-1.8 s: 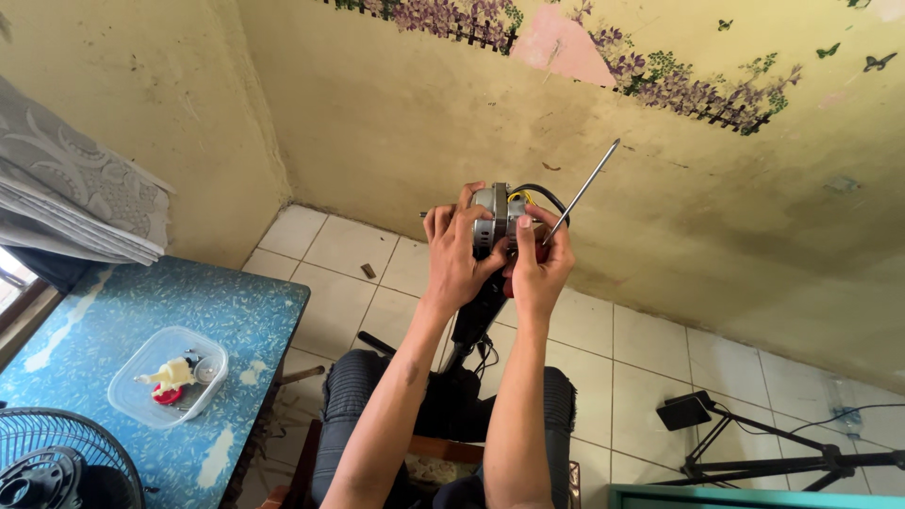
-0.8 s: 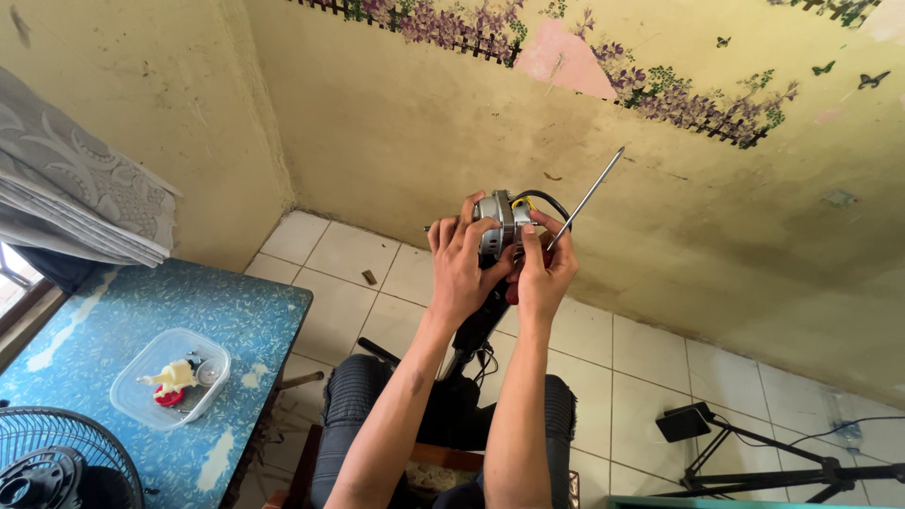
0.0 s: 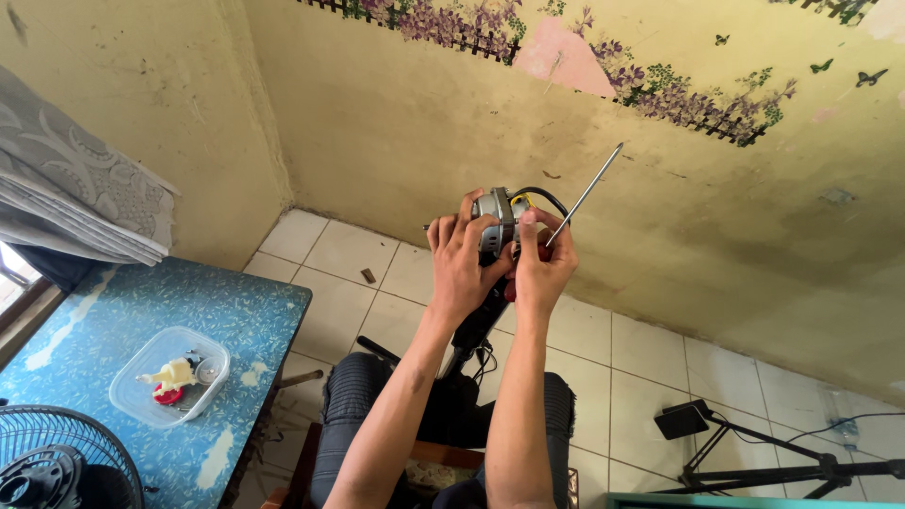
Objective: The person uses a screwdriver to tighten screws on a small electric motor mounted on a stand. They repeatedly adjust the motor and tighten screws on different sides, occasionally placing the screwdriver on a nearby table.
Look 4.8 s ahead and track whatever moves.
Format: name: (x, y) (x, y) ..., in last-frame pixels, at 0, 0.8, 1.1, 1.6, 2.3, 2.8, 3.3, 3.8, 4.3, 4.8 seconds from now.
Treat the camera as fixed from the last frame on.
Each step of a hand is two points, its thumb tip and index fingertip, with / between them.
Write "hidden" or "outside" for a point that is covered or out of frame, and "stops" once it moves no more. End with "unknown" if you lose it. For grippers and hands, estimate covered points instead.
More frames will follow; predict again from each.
red-handled screwdriver: (564, 223) (561, 224) (562, 223) (561, 221) (556, 234) (540, 252) (482, 212) (467, 194) (429, 242) (414, 245)
left hand: (511, 248)/(493, 220) (512, 248)/(492, 219) (511, 249)/(492, 218) (512, 246)/(492, 218) (509, 243)/(481, 205) (510, 282)/(507, 255) (467, 245)/(483, 234) (456, 224)/(464, 205) (429, 263)/(428, 237) (393, 261)/(406, 244)
right hand: (529, 219)/(530, 219) (526, 220)/(531, 210) (524, 217)/(529, 213) (524, 217)/(529, 209) (551, 243)/(531, 226) (526, 271)/(517, 255) (539, 230)/(544, 211) (470, 233)/(500, 183) (463, 230)/(505, 192) (462, 234)/(501, 197)

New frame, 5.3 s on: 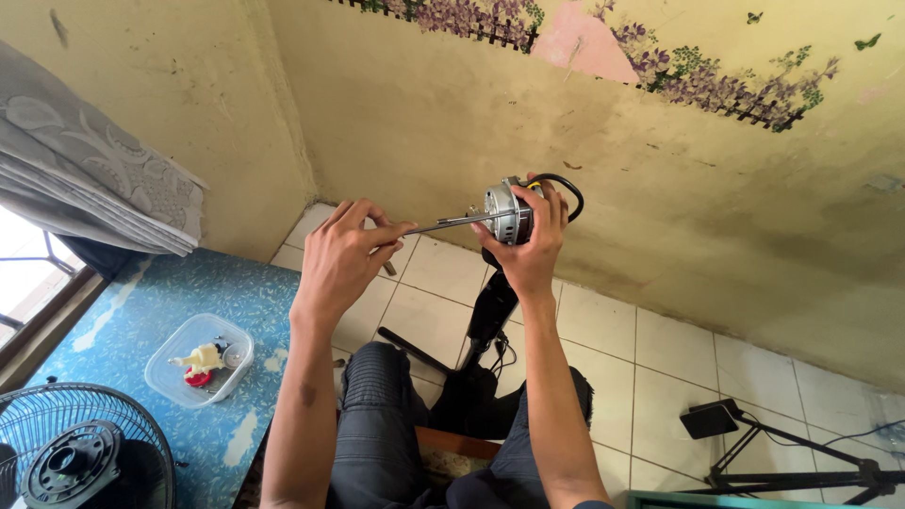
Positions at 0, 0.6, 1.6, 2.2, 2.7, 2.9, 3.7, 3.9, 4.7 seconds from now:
left hand: (399, 245)/(411, 229) (404, 246)/(410, 225) (412, 248)/(395, 216) (417, 247)/(397, 224) (408, 231)/(401, 227) (403, 226)/(396, 218) (405, 234)/(396, 208) (395, 228)/(402, 207) (391, 231)/(393, 214)

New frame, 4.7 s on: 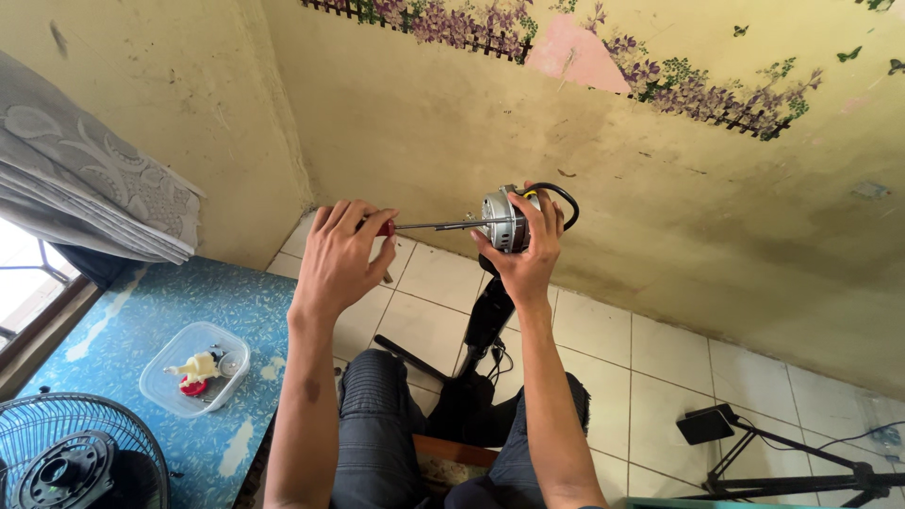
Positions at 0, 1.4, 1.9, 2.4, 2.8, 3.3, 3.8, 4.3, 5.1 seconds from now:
red-handled screwdriver: (416, 226) hidden hidden hidden hidden (363, 300) (363, 300) (363, 300) (391, 266)
left hand: (391, 236)/(393, 219) (439, 261)/(433, 252) (408, 262)/(406, 258) (373, 253)/(368, 237) (346, 240)/(339, 217) (378, 246)/(379, 231) (382, 260)/(379, 247) (385, 277)/(364, 252) (398, 259)/(382, 239)
right hand: (473, 231)/(512, 196) (482, 228)/(522, 193) (454, 250)/(525, 201) (346, 283)/(360, 241) (346, 239)/(352, 213) (383, 238)/(380, 218) (398, 276)/(396, 252) (398, 286)/(399, 252) (394, 257)/(400, 241)

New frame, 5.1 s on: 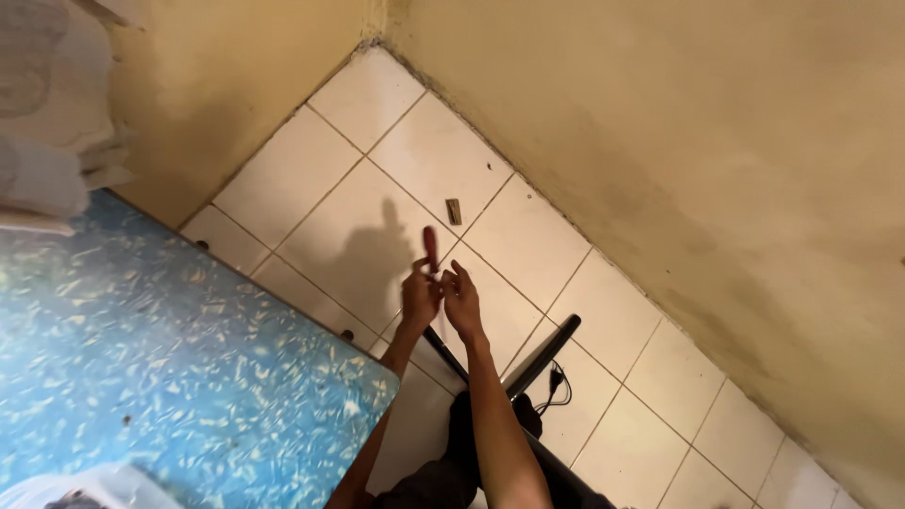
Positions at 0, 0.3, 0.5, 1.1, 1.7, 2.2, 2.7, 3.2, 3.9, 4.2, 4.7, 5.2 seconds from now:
red-handled screwdriver: (436, 277) (492, 261) (523, 275) (502, 275) (530, 316) (538, 265) (544, 267) (510, 274) (504, 257) (505, 254) stops
silver electric fan motor: (578, 250) (578, 250) (578, 250) (578, 250) (578, 250) (578, 250) (602, 255) stops
left hand: (446, 273)/(432, 251) (495, 272)/(489, 246) (516, 285)/(519, 260) (503, 280)/(489, 256) (513, 338)/(498, 307) (546, 306)/(537, 281) (547, 299)/(551, 264) (524, 285)/(525, 271) (505, 270)/(519, 257) (507, 267)/(519, 255) (504, 265)/(515, 254) (512, 258)/(513, 251)
right hand: (443, 272)/(450, 255) (498, 268)/(485, 262) (527, 281)/(515, 263) (517, 292)/(499, 284) (612, 319)/(610, 319) (608, 258)/(609, 221) (574, 253)/(632, 232) (576, 253)/(626, 250) (570, 257)/(623, 255) stops

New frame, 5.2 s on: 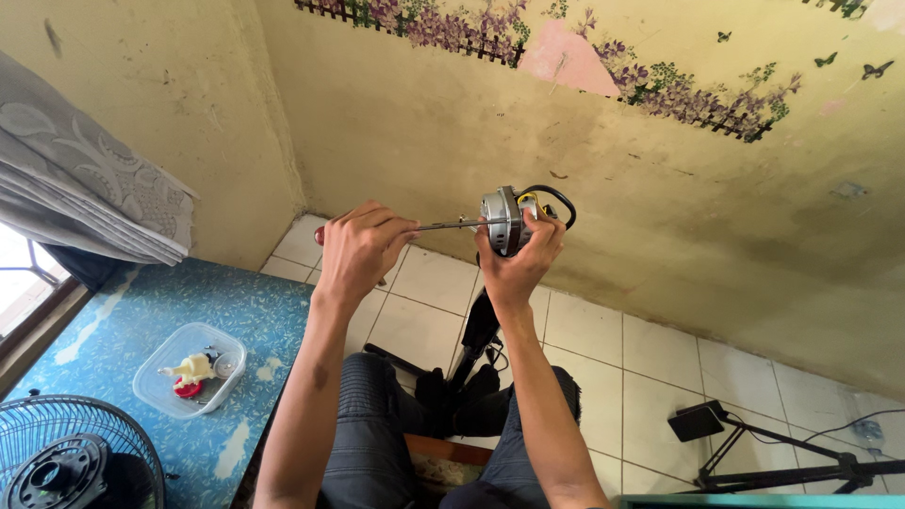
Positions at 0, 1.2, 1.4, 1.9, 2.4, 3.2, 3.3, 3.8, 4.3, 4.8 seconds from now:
left hand: (414, 232)/(413, 225) (419, 225)/(410, 213) (419, 228)/(382, 216) (399, 232)/(402, 224) (399, 224)/(402, 199) (391, 240)/(382, 221) (388, 236)/(381, 222) (383, 243)/(384, 233) (390, 249)/(388, 241) (392, 243)/(387, 234)
right hand: (480, 228)/(523, 215) (492, 217)/(493, 213) (495, 217)/(495, 215) (500, 220)/(527, 214) (493, 222)/(521, 217) stops

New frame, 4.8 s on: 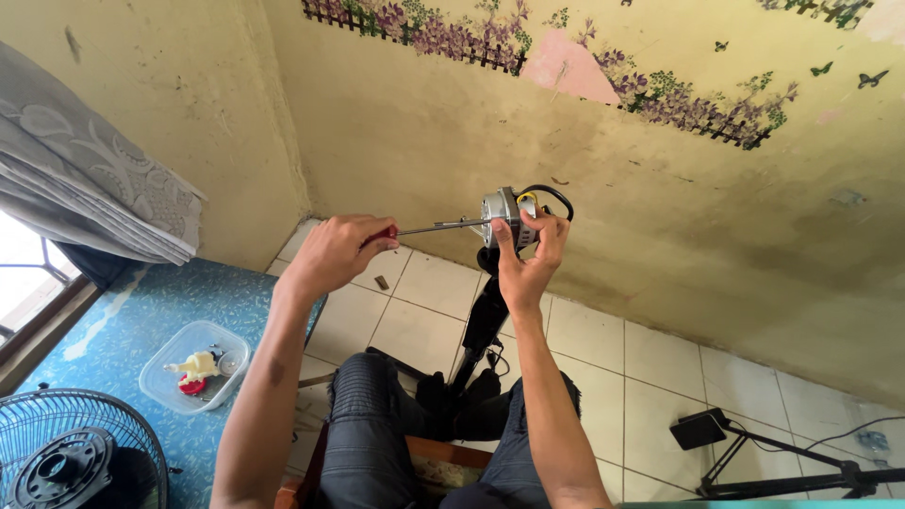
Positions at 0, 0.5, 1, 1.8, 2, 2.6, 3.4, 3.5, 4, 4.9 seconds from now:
red-handled screwdriver: (412, 232) (409, 236) (408, 226) (414, 230) (415, 231) (294, 265) (130, 382) (139, 385) (167, 390) (172, 389)
silver electric fan motor: (509, 219) (509, 218) (508, 220) (509, 219) (508, 218) (474, 211) (474, 211) (474, 211) (474, 211) hidden
left hand: (395, 241)/(390, 233) (395, 245)/(391, 224) (387, 229)/(377, 220) (393, 245)/(400, 231) (389, 248)/(401, 228) (313, 292)/(297, 276) (130, 382)/(151, 361) (145, 380)/(156, 362) (180, 383)/(167, 369) (182, 381)/(173, 368)
right hand: (494, 222)/(521, 219) (493, 221)/(522, 214) (492, 223)/(517, 207) (492, 224)/(517, 208) (492, 224)/(518, 206) (388, 256)/(400, 242) (215, 357)/(199, 352) (221, 355)/(208, 349) (227, 382)/(208, 349) (240, 359)/(230, 351)

